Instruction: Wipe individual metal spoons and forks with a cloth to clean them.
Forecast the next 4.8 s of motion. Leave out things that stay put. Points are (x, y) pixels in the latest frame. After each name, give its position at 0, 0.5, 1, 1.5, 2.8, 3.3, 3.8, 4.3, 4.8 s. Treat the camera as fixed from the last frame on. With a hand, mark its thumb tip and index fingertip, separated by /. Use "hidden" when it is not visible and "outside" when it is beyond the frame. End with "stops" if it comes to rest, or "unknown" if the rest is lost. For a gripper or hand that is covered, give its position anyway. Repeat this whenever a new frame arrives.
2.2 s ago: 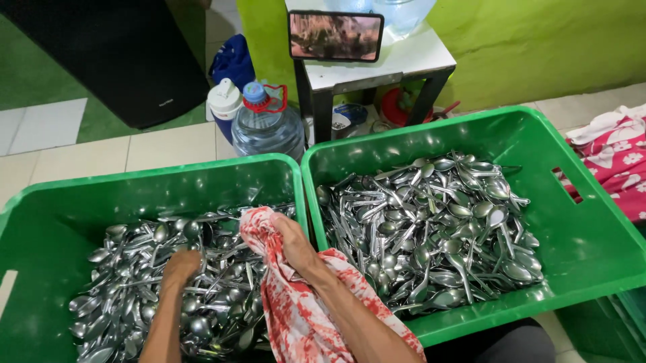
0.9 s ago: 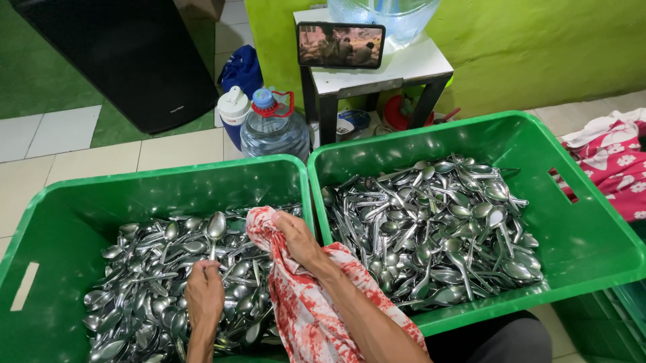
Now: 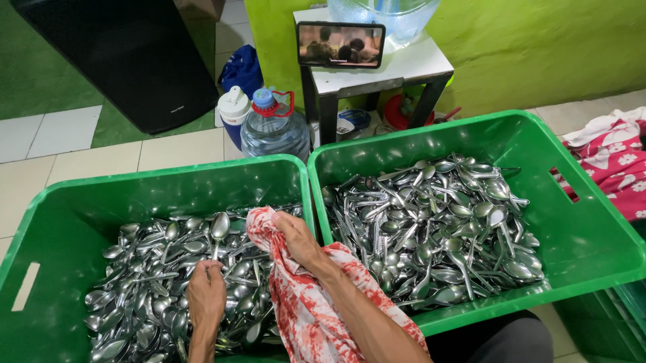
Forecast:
red and white patterned cloth: (313, 292) (315, 293) (327, 287) (329, 290) (325, 288) (324, 291) (324, 292) (331, 292) (330, 291)
metal spoon: (218, 236) (217, 235) (239, 252) (245, 261) (224, 272) (238, 259) (246, 273) (229, 276) (239, 272)
left hand: (211, 267)/(218, 267) (210, 266)/(219, 265) (233, 267)/(246, 271) (242, 279)/(249, 287) (222, 286)/(236, 292) (232, 292)/(243, 293) (241, 294)/(246, 291) (235, 291)/(241, 301) (237, 293)/(239, 296)
right hand: (274, 215)/(274, 230) (276, 215)/(275, 232) (242, 236)/(252, 234) (245, 238)/(253, 237) (225, 267)/(216, 248) (257, 230)/(251, 217) (251, 239)/(246, 233) (236, 268)/(228, 253) (239, 254)/(245, 253)

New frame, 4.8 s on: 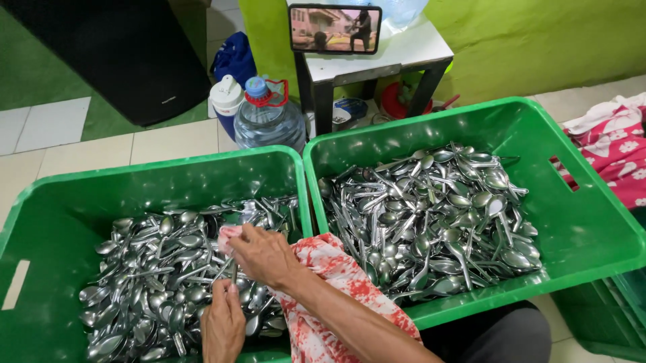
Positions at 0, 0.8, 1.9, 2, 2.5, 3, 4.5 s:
red and white patterned cloth: (325, 284) (305, 297) stops
metal spoon: (233, 267) (239, 225) (241, 224) (237, 226) (232, 234) (206, 262) (229, 244)
left hand: (231, 288)/(233, 291) (249, 266)/(256, 277) (227, 262)/(223, 250) (225, 250)/(222, 236) (229, 229)/(245, 241) (172, 233)/(185, 221) (223, 223)/(231, 227)
right hand: (232, 249)/(238, 248) (244, 237)/(246, 238) (245, 237)/(260, 224) (243, 240)/(248, 243) (238, 253)/(234, 232) (239, 269)/(237, 272) (229, 249)/(235, 264)

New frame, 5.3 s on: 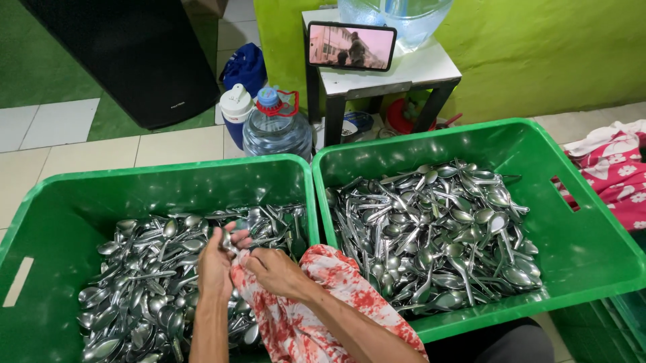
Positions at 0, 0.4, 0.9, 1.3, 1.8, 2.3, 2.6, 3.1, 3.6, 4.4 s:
red and white patterned cloth: (311, 302) (314, 303) (315, 303) (314, 302) (324, 302) (323, 296) (321, 299) (322, 296) (322, 297) (315, 303)
metal spoon: (230, 248) (236, 230) (236, 230) (229, 231) (245, 249) (259, 250) (255, 221) (259, 233) (262, 221) (219, 263)
left hand: (218, 230)/(235, 225) (240, 234)/(252, 224) (238, 234)/(255, 239) (229, 233)/(244, 241) (246, 243)/(259, 250) (243, 247)/(238, 232) (247, 248)/(251, 234) (255, 251)/(255, 235) (260, 246)/(262, 243) (196, 237)/(203, 223)
right hand: (245, 259)/(255, 273) (249, 247)/(242, 241) (252, 248)/(245, 234) (244, 250)/(258, 267) (248, 240)/(248, 236) (268, 220)/(268, 214) (248, 235)/(253, 233) (275, 214)/(276, 215) (264, 229)/(262, 227) (239, 286)/(244, 295)

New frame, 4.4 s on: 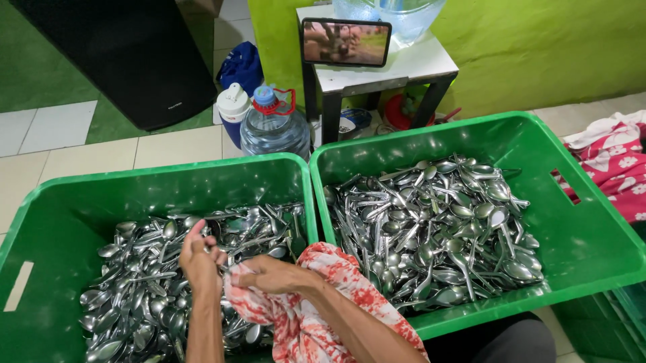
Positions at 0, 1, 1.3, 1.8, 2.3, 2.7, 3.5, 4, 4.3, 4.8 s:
metal spoon: (218, 262) (237, 230) (233, 237) (221, 221) (255, 225) (249, 228) (236, 233) (215, 253) (218, 247) (231, 251)
left hand: (195, 237)/(202, 223) (226, 224)/(257, 229) (226, 233)/(244, 228) (224, 233)/(221, 224) (249, 230)/(249, 209) (230, 230)/(246, 219) (229, 234)/(242, 221) (194, 237)/(208, 229) (198, 235)/(211, 223) (216, 235)/(230, 232)
right hand: (239, 285)/(244, 294) (247, 251)/(242, 243) (244, 262)/(239, 259) (267, 225)/(259, 216) (260, 232)/(259, 239) (245, 244)/(240, 228) (240, 253)/(231, 239) (242, 281)/(228, 269) (247, 244)/(243, 259) (240, 266)/(255, 276)

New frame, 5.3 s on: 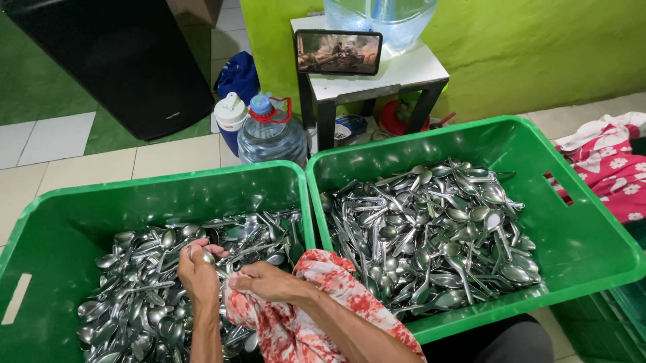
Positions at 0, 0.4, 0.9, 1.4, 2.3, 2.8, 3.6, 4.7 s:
metal spoon: (211, 261) (211, 261) (211, 260) (225, 238) (225, 238) (225, 238) (210, 244) (256, 233)
left hand: (194, 250)/(208, 241) (194, 249)/(207, 241) (194, 248)/(208, 240) (233, 244)/(247, 237) (232, 244)/(242, 245) (232, 245)/(244, 245) (222, 253)/(230, 251) (250, 249)/(255, 249)
right hand: (230, 282)/(251, 286) (230, 282)/(251, 287) (231, 282)/(251, 286) (243, 259)/(233, 260) (242, 259)/(236, 266) (243, 259)/(249, 275) (240, 270)/(251, 283) (278, 216)/(276, 216)

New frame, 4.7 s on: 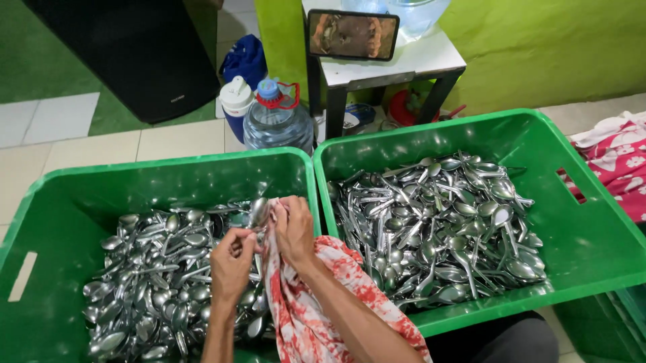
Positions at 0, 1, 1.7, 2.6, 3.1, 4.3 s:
red and white patterned cloth: (323, 292) (317, 298) (326, 302) (313, 303) (316, 299) (313, 293)
metal spoon: (258, 222) (170, 236) hidden hidden hidden hidden
metal spoon: hidden hidden hidden (222, 224) (237, 235) (237, 237)
left hand: (252, 238)/(257, 238) (161, 230)/(149, 217) (189, 222)/(191, 230) (214, 241)/(226, 243) (233, 250)/(241, 261) (229, 248)/(236, 252)
right hand: (281, 206)/(278, 206) (244, 282)/(244, 277) (261, 292)/(268, 286) (255, 229)/(252, 228) (248, 221)/(252, 220) (275, 210)/(274, 212)

